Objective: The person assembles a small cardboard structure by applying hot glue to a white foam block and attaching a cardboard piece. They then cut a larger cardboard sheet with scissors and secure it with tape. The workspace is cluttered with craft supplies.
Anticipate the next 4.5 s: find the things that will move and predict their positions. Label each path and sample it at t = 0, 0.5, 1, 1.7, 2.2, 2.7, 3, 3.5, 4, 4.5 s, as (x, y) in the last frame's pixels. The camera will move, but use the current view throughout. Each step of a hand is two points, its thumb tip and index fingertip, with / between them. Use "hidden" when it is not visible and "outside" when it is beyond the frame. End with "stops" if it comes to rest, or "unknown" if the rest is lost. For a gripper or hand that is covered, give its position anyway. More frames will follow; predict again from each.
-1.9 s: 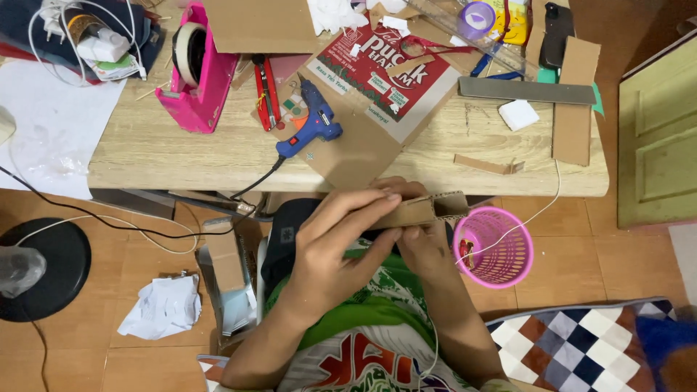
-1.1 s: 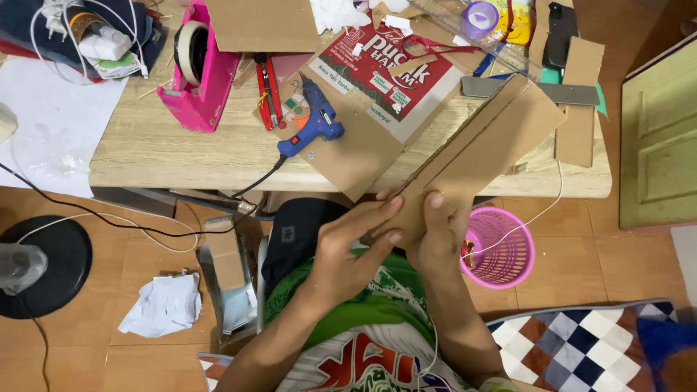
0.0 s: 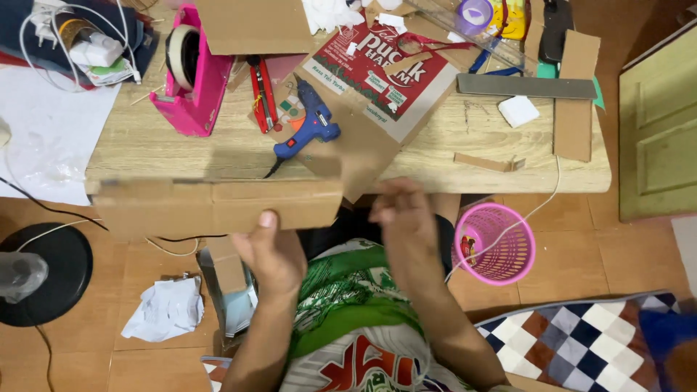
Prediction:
long folded cardboard box: (218, 207) (216, 186) (34, 279) (21, 295) (90, 162) (147, 53) (156, 54) (239, 24) (305, 78) (312, 87)
green-handled scissors: hidden hidden hidden hidden hidden outside outside (435, 180) (397, 210) (398, 213)
left hand: (273, 214)/(245, 182) (255, 204)/(231, 175) (90, 227)/(53, 229) outside unknown

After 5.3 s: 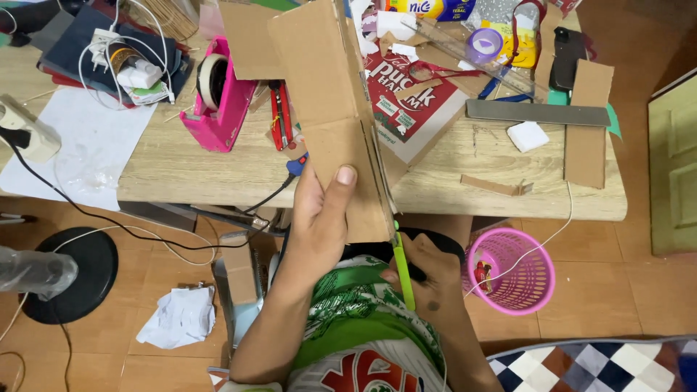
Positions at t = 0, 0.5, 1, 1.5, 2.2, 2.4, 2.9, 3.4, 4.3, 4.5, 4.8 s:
long folded cardboard box: (332, 125) (324, 139) (329, 158) (347, 175) (359, 188) (362, 190) (368, 203) (377, 214) (387, 218) (393, 220) (392, 230)
green-handled scissors: (396, 234) (384, 236) (382, 237) (390, 243) (392, 240) (395, 237) (395, 234) (404, 235) (409, 223) (415, 214) (419, 200)
left hand: (345, 169)/(351, 130) (309, 116)/(331, 101) (307, 136)/(325, 107) (333, 149)/(351, 119) (348, 157)/(360, 126) (350, 160)/(364, 129) (350, 174)/(367, 150) (359, 182)/(378, 161) (375, 186)/(394, 167) (381, 185)/(401, 167) (377, 188)/(399, 173)
right hand: (380, 272)/(380, 251) (370, 275)/(373, 235) (366, 279)/(369, 242) (370, 284)/(376, 236) (368, 276)/(372, 244) (370, 277)/(375, 242) (371, 277)/(374, 236) (378, 268)/(375, 242) (380, 258)/(388, 226) (389, 257)/(393, 232) (388, 240)/(394, 220)

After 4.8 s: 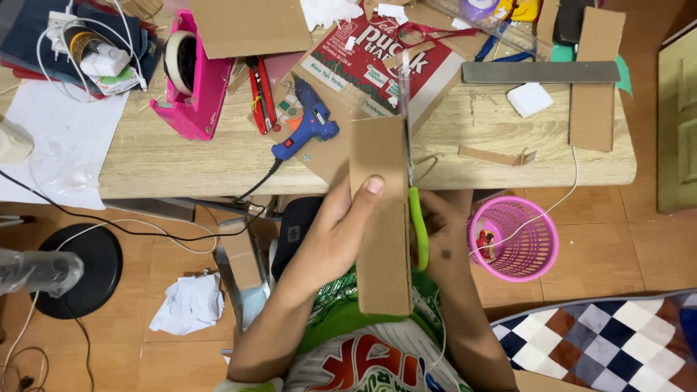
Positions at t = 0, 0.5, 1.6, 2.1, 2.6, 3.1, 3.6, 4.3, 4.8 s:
long folded cardboard box: (383, 216) (280, 207) (314, 214) (322, 210) (322, 209) (336, 217) (375, 265) (373, 213) (366, 229)
green-handled scissors: (412, 180) (415, 115) (398, 113) stops
left hand: (364, 172)/(388, 153) (321, 210)/(305, 176) (349, 212)/(339, 175) (353, 207)/(342, 168) (355, 209)/(344, 172) (357, 211)/(362, 175) (390, 260)/(375, 246) (354, 241)/(353, 227) (349, 275)/(366, 256)
right hand: (381, 223)/(387, 201) (420, 143)/(445, 115) (420, 196)/(429, 199) (425, 197)/(431, 194) (459, 194)/(442, 203) (405, 184)/(391, 150) (355, 293)/(353, 267) (374, 268)/(392, 215) (388, 284)/(385, 250)

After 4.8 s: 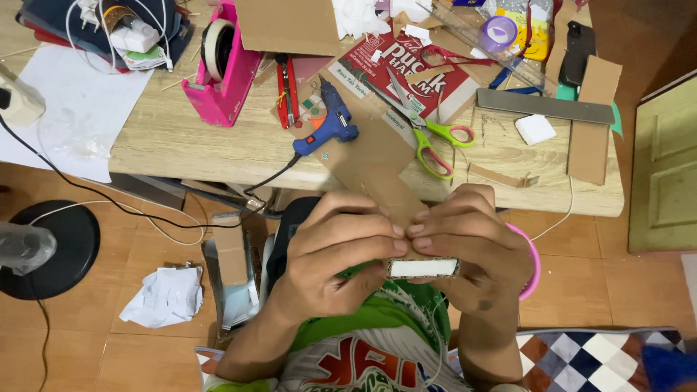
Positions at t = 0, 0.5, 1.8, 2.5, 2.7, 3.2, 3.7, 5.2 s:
long folded cardboard box: (405, 223) (392, 234) (416, 227) (418, 226) (414, 238) (420, 238) (422, 227) (364, 196)
left hand: (389, 263)/(404, 248) (386, 287)/(399, 261) (427, 254)/(408, 201) (428, 266)/(420, 239) (425, 271)/(413, 248) (434, 270)/(418, 245) (441, 269)/(426, 250) (385, 223)/(363, 148)
right hand: (420, 277)/(417, 246) (397, 283)/(405, 253) (402, 244)/(451, 204) (428, 273)/(439, 249) (416, 289)/(431, 256) (437, 265)/(435, 253) (437, 260)/(441, 245) (420, 232)/(457, 225)

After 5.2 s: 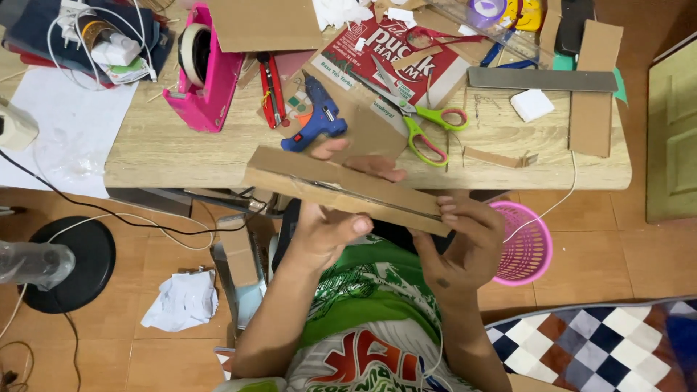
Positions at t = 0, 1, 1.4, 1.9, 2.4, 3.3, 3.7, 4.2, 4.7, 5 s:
long folded cardboard box: (348, 192) (349, 200) (412, 175) (378, 184) (336, 194) (204, 122) (204, 128) (204, 112) (213, 118) (191, 126)
pink tape dispenser: (203, 72) (203, 72) (203, 72) (203, 72) (203, 72) (187, 72) (201, 78) (187, 60) (170, 56) (167, 69)
left hand: (369, 218)/(342, 142) (412, 237)/(390, 173) (371, 226)/(337, 133) (350, 207)/(329, 162) (299, 228)/(294, 208) (180, 64)/(150, 97) (180, 120)/(187, 148) (134, 70)/(132, 99) (142, 88)/(147, 111) (151, 106)/(164, 118)
right hand: (410, 224)/(447, 214) (352, 225)/(373, 198) (389, 185)/(392, 185) (372, 199)/(380, 190) (325, 208)/(327, 201) (195, 130)/(204, 114) (202, 130)/(202, 122) (210, 117)/(219, 101) (211, 118)/(221, 95) (205, 127)/(198, 117)

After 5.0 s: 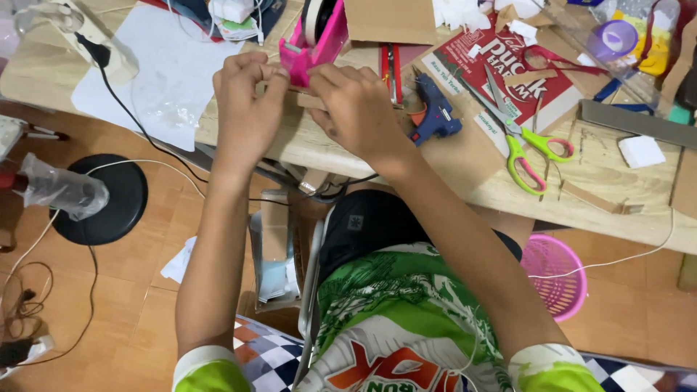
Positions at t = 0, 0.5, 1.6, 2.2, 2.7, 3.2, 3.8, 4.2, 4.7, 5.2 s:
long folded cardboard box: (308, 100) (311, 119) (298, 88) (299, 95) (296, 119) (332, 130) (365, 208) (367, 218) (359, 219) (374, 196)
pink tape dispenser: (316, 35) (316, 35) (316, 35) (316, 35) (316, 35) (313, 53) (327, 66) stops
strip of clear tape: hidden hidden hidden hidden hidden hidden (329, 78) (317, 103) (353, 206) (364, 178)
left hand: (283, 74)/(288, 88) (295, 98)/(302, 104) (288, 100)/(253, 102) (245, 93)/(252, 102) (267, 82)/(273, 88) (313, 105)/(316, 82) (330, 93)/(327, 81) (319, 109)/(311, 113) (352, 169)/(358, 174) (353, 162)/(356, 166)
right hand: (321, 104)/(318, 93) (317, 133)/(310, 122) (304, 117)/(304, 100) (308, 119)/(307, 105) (311, 136)/(308, 124) (346, 146)/(338, 134) (385, 227)/(379, 218) (387, 237)/(380, 227) (372, 237)/(371, 229) (363, 215)/(368, 158)

